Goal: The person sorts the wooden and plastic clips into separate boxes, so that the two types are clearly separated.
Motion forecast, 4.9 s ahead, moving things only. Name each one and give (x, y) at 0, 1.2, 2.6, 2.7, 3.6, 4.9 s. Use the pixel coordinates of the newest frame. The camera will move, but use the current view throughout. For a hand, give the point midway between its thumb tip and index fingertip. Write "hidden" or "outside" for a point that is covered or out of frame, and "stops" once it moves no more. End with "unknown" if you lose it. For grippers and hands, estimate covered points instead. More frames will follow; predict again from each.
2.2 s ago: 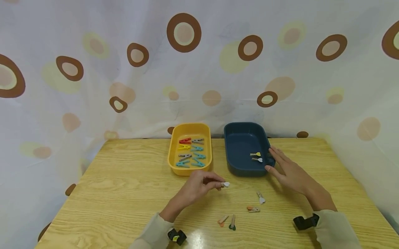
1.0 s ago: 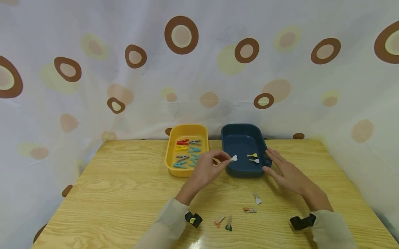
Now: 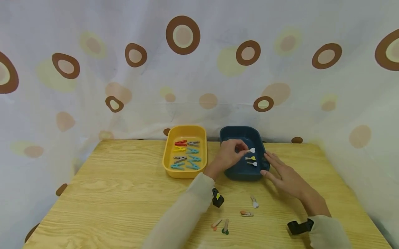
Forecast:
left hand: (251, 149) (252, 150) (255, 148) (254, 148) (260, 161) (259, 192)

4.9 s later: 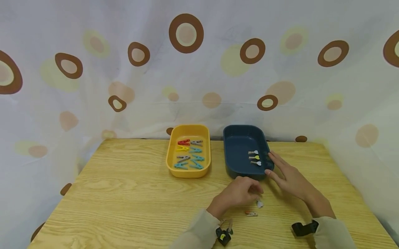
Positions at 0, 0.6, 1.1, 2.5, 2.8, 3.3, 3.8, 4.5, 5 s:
wooden clip with white heart: (259, 203) (259, 204) (263, 199) (244, 170) (242, 166) (240, 164) (238, 162) (239, 159) (243, 154)
left hand: (262, 192) (260, 198) (264, 195) (246, 166) (243, 164) (241, 162) (238, 158) (238, 157) (242, 154)

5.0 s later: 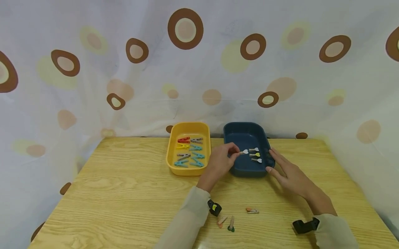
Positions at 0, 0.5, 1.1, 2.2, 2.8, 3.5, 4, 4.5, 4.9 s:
left hand: (242, 152) (243, 150) (245, 151) (246, 150) (246, 162) (250, 186) (257, 200) (256, 209) (255, 212)

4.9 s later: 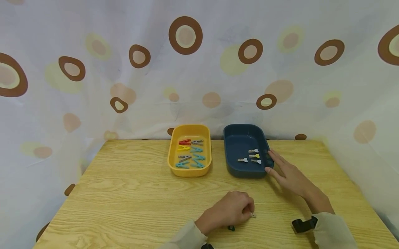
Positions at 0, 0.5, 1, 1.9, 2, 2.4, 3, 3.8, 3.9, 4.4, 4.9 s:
wooden clip with orange heart: (252, 215) hidden hidden (249, 199) (249, 195) (245, 190) (242, 176) (243, 150) (244, 149) (245, 144) (246, 146)
left hand: (254, 211) (255, 203) (254, 203) (250, 192) (249, 189) (245, 185) (242, 175) (244, 151) (244, 149) (246, 145) (247, 146)

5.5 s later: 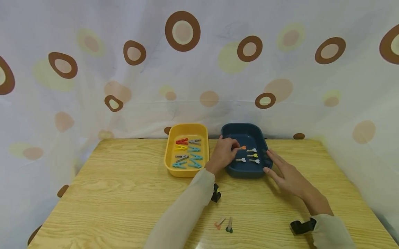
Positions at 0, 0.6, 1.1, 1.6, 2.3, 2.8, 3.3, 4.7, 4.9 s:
wooden clip with orange heart: (219, 223) (219, 223) (219, 223) (219, 223) (219, 223) (219, 223) (219, 223) (220, 202) (218, 194)
left hand: (243, 147) (242, 147) (243, 146) (244, 148) (242, 164) (238, 187) (229, 203) (225, 199) (224, 192)

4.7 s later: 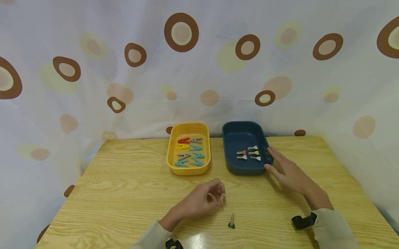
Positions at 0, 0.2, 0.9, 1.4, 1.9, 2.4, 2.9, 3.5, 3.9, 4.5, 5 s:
wooden clip with orange heart: (221, 199) (219, 192) (218, 189) (219, 194) (218, 187) (218, 178) (220, 159) (236, 146) (238, 139) (242, 138) (243, 141)
left hand: (227, 196) (225, 189) (224, 186) (224, 186) (219, 184) (219, 175) (222, 157) (235, 145) (239, 140) (242, 138) (244, 140)

